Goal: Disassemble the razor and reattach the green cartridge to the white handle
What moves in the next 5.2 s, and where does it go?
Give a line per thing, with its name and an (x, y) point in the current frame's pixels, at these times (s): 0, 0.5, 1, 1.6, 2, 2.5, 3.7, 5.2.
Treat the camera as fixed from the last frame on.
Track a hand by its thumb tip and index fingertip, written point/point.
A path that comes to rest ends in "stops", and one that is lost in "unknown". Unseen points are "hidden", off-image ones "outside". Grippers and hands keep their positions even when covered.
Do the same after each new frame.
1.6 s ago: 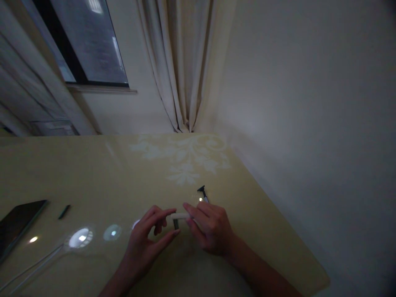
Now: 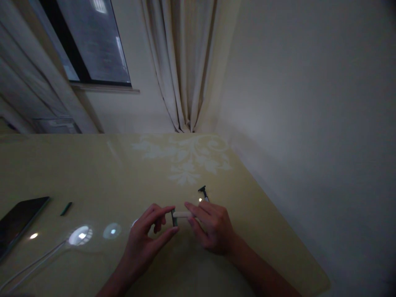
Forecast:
small white brush: (185, 214) (179, 224) (183, 216) (184, 217) (179, 222) (184, 216) hidden outside

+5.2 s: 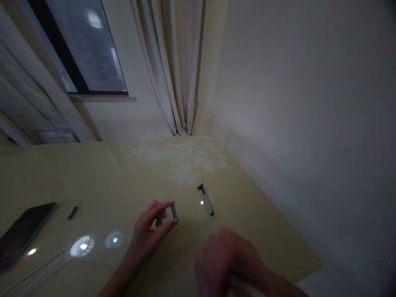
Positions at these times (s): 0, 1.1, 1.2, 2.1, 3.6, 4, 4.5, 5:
small white brush: (243, 286) (179, 219) (180, 217) (182, 215) (180, 218) (182, 217) (184, 212) (186, 210)
right hand: outside/(191, 278) (185, 220)/(178, 214) (185, 218)/(177, 213) (187, 216)/(178, 208) (187, 217)/(178, 210) (187, 216)/(178, 210) (187, 214)/(179, 207) (189, 212)/(180, 204)

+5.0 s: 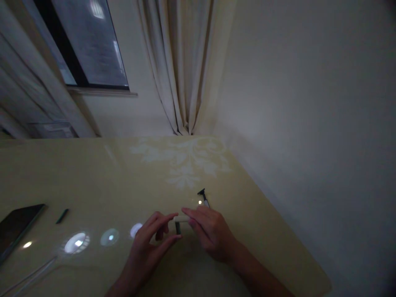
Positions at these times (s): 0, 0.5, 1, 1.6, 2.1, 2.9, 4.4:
small white brush: (185, 219) (181, 221) (186, 220) (181, 226) (179, 227) (185, 219) (185, 220)

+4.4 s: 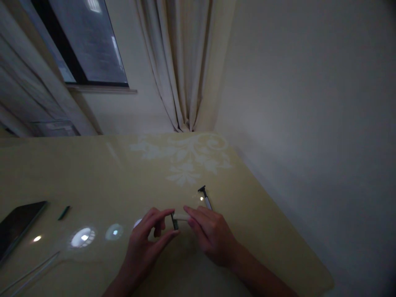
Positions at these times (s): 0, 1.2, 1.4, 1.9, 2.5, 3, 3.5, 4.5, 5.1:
small white brush: (185, 217) (188, 214) (182, 219) (183, 217) (184, 215) (186, 216) (180, 224) (187, 216) (187, 215)

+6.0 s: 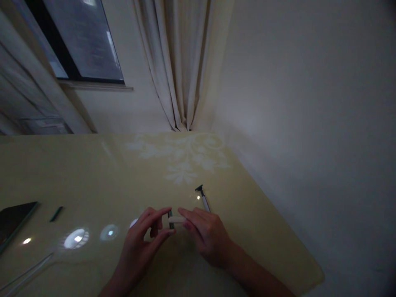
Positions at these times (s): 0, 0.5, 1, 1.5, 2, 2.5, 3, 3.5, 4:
small white brush: (181, 219) (182, 220) (175, 227) (177, 223) (182, 216) (179, 219) (174, 226) (180, 218) (183, 214)

